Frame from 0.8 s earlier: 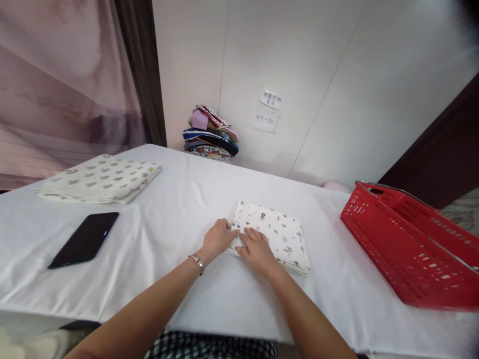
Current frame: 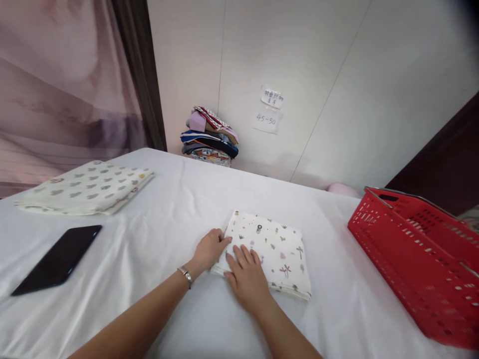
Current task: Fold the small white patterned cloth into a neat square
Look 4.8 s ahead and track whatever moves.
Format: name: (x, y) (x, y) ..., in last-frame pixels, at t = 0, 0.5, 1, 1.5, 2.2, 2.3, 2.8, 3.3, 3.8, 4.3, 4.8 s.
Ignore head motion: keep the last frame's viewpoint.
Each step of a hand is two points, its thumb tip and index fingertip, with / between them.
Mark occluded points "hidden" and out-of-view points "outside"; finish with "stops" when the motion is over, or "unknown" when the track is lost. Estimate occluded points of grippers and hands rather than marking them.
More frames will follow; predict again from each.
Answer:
small white patterned cloth: (265, 251) (264, 250) (266, 248) (262, 247) (261, 247) (261, 247) (259, 246) (260, 246) (247, 237) (239, 231) (237, 231)
left hand: (229, 238)/(221, 244) (228, 235)/(223, 239) (233, 231)/(234, 224) (243, 245)/(244, 232) (251, 232)/(248, 218) (250, 232)/(246, 218) (249, 232)/(246, 219) (241, 226)/(236, 215) (225, 220)/(216, 209) (212, 226)/(208, 218) (218, 251)/(222, 245)

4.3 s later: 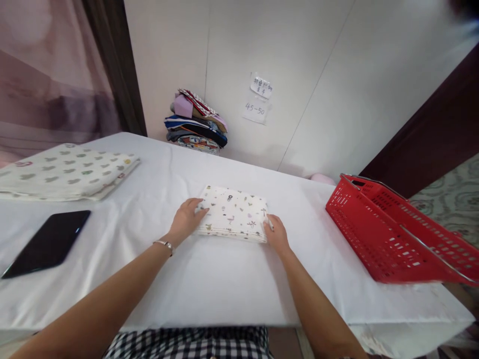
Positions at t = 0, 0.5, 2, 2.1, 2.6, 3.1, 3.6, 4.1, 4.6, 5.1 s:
left hand: (207, 209)/(203, 202) (215, 229)/(218, 225) (217, 229)/(220, 229) (217, 229)/(220, 230) (218, 235)/(222, 227) (215, 230)/(221, 227) (207, 233)/(216, 225) (201, 227)/(213, 224) (196, 226)/(209, 222) (190, 224)/(204, 218)
right hand: (265, 223)/(265, 214) (254, 233)/(247, 231) (254, 235)/(248, 233) (254, 235)/(249, 235) (251, 239)/(249, 234) stops

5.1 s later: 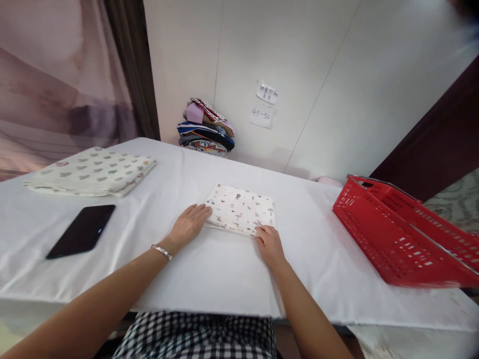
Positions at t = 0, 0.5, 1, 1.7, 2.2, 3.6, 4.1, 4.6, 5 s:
left hand: (202, 219)/(214, 215) (201, 226)/(213, 214) (219, 229)/(223, 216) (223, 218)/(224, 209) (221, 219)/(223, 210) unknown
right hand: (259, 236)/(253, 229) (259, 236)/(253, 230) (258, 236)/(252, 229) (237, 241)/(235, 225) (277, 233)/(278, 223) (256, 210)/(259, 203) (271, 224)/(274, 214) (241, 236)/(240, 222) (237, 243)/(232, 229)

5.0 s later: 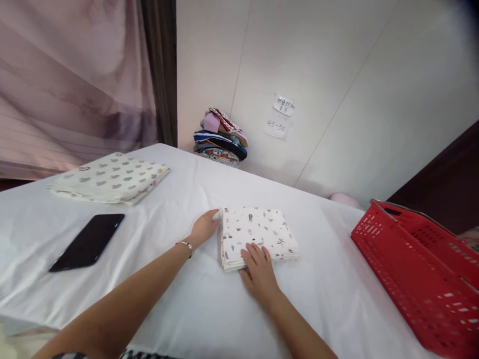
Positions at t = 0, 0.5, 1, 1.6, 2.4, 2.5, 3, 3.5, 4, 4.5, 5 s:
left hand: (217, 219)/(218, 210) (223, 211)/(227, 206) (222, 209)/(226, 208) (230, 224)/(222, 233) (229, 224)/(224, 226) (229, 222)/(224, 224) (226, 218)/(224, 223) (229, 221)/(227, 216) (234, 236)/(237, 228) (246, 257)/(248, 244) (242, 260)/(250, 250)
right hand: (243, 269)/(240, 252) (234, 271)/(230, 255) (234, 270)/(229, 255) (235, 271)/(230, 254) (235, 270)/(229, 254) (235, 270)/(229, 254) (233, 269)/(230, 253) (229, 275)/(225, 255) (237, 275)/(232, 257) (276, 260)/(270, 254) (298, 246)/(294, 248)

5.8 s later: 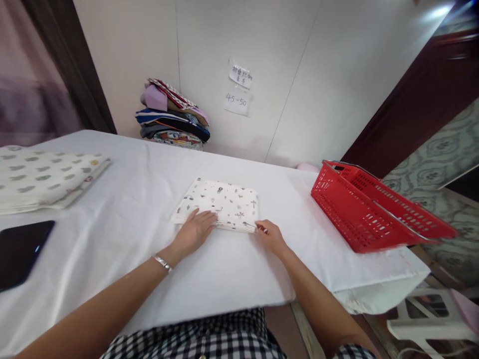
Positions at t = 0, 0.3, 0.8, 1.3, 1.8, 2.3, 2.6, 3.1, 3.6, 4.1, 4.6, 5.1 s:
left hand: (213, 225)/(218, 219) (236, 227)/(241, 222) (250, 228)/(251, 227) (249, 227)/(251, 227) (246, 226)/(252, 227) (224, 223)/(226, 220) (208, 220)/(211, 218) (183, 218)/(182, 213) (181, 212)/(174, 219) (181, 210)/(175, 218) (179, 215)/(176, 216) (184, 223)/(192, 216)

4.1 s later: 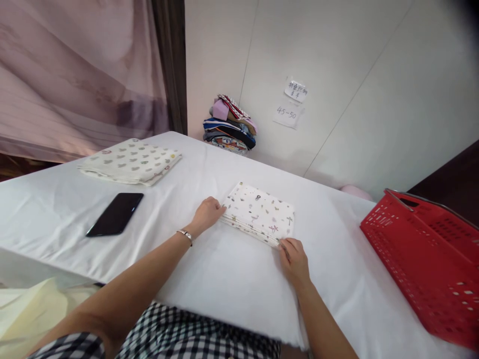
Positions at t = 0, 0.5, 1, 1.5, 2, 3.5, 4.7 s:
small white patterned cloth: (259, 212) (259, 213) (258, 213) (259, 212) (259, 213) (259, 211) (272, 228)
left hand: (224, 207)/(218, 213) (221, 211)/(219, 211) (223, 220)/(231, 215) (222, 216)/(230, 214) (220, 217)/(230, 211) (226, 219)/(237, 216) (222, 207)/(243, 193)
right hand: (282, 248)/(278, 240) (281, 248)/(278, 241) (280, 248)/(277, 237) (283, 247)/(277, 240) (283, 247)/(277, 240) (284, 251)/(273, 237) (330, 234)/(320, 213)

